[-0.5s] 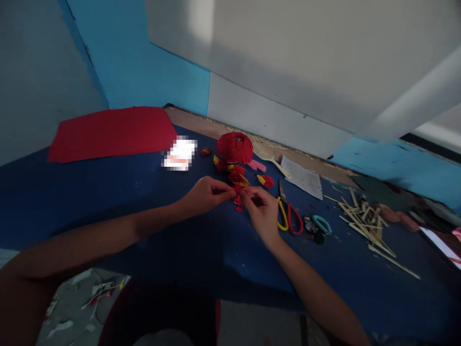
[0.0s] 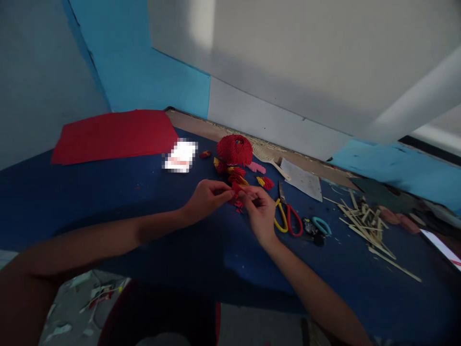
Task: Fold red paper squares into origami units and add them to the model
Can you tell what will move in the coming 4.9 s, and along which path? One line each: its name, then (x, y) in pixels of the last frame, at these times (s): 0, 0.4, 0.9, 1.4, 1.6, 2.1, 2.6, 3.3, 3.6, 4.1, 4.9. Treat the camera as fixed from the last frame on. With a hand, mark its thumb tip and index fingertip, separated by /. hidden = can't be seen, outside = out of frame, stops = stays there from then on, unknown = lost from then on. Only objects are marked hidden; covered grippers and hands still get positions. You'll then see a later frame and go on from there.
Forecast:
small folded red paper piece: (237, 191) (238, 191) (238, 195) (240, 200) (240, 200) (239, 201) (233, 202) (235, 200) (233, 194) (236, 198) (238, 197)
left hand: (234, 193)/(236, 200) (235, 193)/(235, 201) (241, 197)/(239, 212) (238, 203)/(236, 206) (236, 202)/(233, 205) (236, 204)/(233, 206) (232, 209)/(227, 214) (230, 205)/(230, 212) (229, 195)/(234, 199) (230, 201)/(231, 208) (232, 199)/(234, 200)
right hand: (240, 192)/(241, 192) (241, 191)/(244, 185) (243, 199)/(238, 201) (246, 200)/(240, 192) (245, 195)/(240, 196) (240, 201)/(238, 202) (239, 207)/(233, 205) (238, 204)/(234, 203) (233, 210)/(231, 198) (237, 202)/(236, 202) (244, 195)/(240, 196)

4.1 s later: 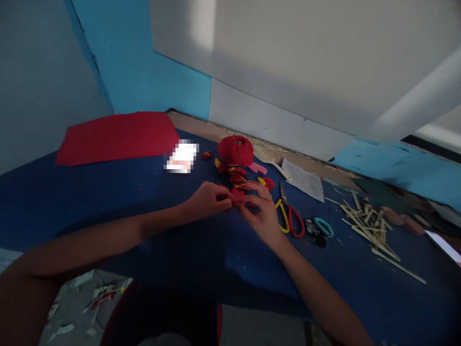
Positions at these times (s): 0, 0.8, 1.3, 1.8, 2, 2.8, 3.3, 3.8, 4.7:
small folded red paper piece: (237, 199) (239, 197) (238, 202) (235, 199) (236, 200) (236, 198) (239, 197) (238, 197) (256, 181)
left hand: (231, 202)/(232, 209) (233, 200)/(235, 201) (234, 203)/(234, 205) (231, 199)/(231, 202) (232, 199)/(232, 204) (235, 196)/(230, 204) (235, 202)/(233, 204) (236, 201)/(234, 205) (221, 164)/(225, 150)
right hand: (238, 203)/(237, 203) (245, 196)/(241, 197) (240, 203)/(236, 203) (235, 204)/(235, 203) (236, 200)/(236, 202) (239, 204)/(235, 200) (241, 203)/(238, 200) (243, 201)/(239, 198) (256, 183)/(256, 183)

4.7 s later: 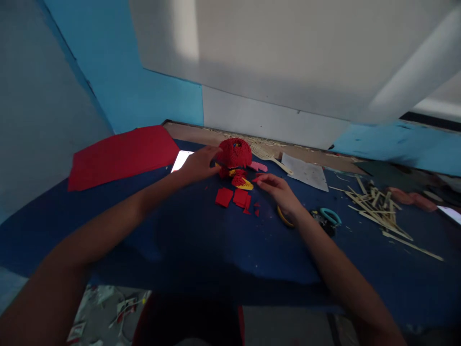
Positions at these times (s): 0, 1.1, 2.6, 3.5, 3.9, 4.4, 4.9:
small folded red paper piece: (258, 180) (262, 153) (235, 174) (235, 174) (231, 171) (232, 170) (261, 204)
round red origami model: (234, 154) (222, 143) (222, 200) (222, 199) (221, 198) (220, 199) (233, 207)
left hand: (222, 169)/(224, 154) (218, 134)/(220, 130) (224, 201)/(230, 181) (225, 198)/(231, 175) (222, 185)/(226, 180) (225, 184)/(226, 183) (245, 204)/(248, 189)
right hand: (258, 182)/(258, 182) (259, 157)/(259, 155) (236, 172)/(238, 175) (235, 171)/(236, 172) (231, 168)/(231, 168) (232, 169)/(234, 168) (265, 204)/(267, 197)

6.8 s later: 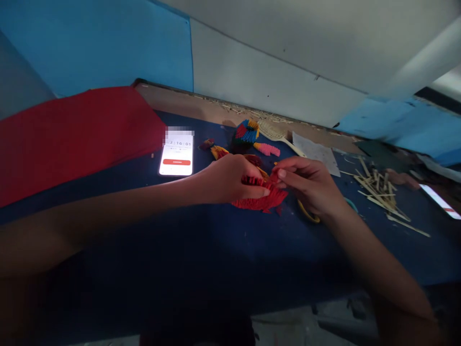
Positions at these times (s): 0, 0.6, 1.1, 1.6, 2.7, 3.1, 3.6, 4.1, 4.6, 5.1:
small folded red paper piece: (274, 178) (271, 179) (269, 180) (267, 184) (265, 181) (281, 176) (277, 180) (271, 178) (271, 174) (270, 173)
left hand: (268, 192)/(247, 196) (268, 192)/(246, 197) (266, 191)/(244, 195) (268, 194)/(248, 198) (261, 193)/(242, 193) (264, 195)/(252, 190) (261, 201)/(249, 195) (258, 193)/(248, 189) (259, 187)/(243, 186) (260, 185)/(241, 185)
right hand: (276, 174)/(275, 169) (272, 173)/(272, 170) (272, 174)/(271, 171) (269, 186)/(268, 180) (265, 187)/(264, 185) (286, 171)/(284, 168) (279, 174)/(277, 172) (274, 172)/(273, 171) (272, 168)/(273, 169) (272, 167)/(274, 169)

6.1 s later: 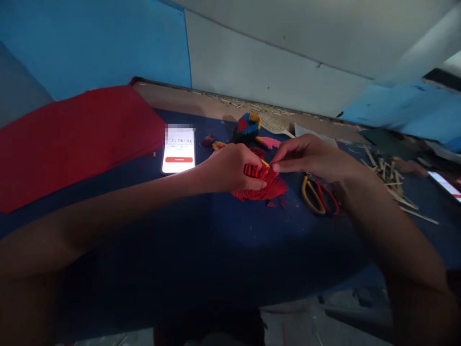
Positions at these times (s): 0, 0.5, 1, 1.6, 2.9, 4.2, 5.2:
small folded red paper piece: (272, 169) (266, 178) (267, 178) (275, 175) (270, 165) (269, 167) (267, 169)
left hand: (265, 184)/(245, 182) (264, 191)/(252, 185) (263, 194)/(261, 174) (261, 195)/(258, 173) (266, 183)/(247, 182) (265, 182)/(245, 185) (262, 183)/(240, 183)
right hand: (272, 169)/(273, 167) (268, 180)/(268, 178) (267, 181)/(268, 180) (281, 181)/(277, 171) (274, 163)/(270, 158) (271, 168)/(268, 162) (270, 170)/(267, 165)

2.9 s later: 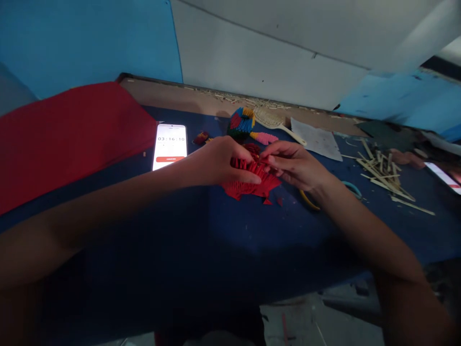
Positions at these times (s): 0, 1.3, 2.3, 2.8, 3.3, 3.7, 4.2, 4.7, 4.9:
small folded red paper piece: (264, 161) (262, 164) (260, 166) (260, 166) (260, 166) (258, 169) (257, 176) (255, 175) (255, 172)
right hand: (267, 159)/(263, 154) (264, 165)/(261, 159) (262, 167)/(260, 161) (264, 167)/(261, 163) (264, 169)/(259, 167) (260, 172)/(257, 170) (261, 179)/(258, 179) (259, 178)/(259, 172) (258, 176)/(257, 171)

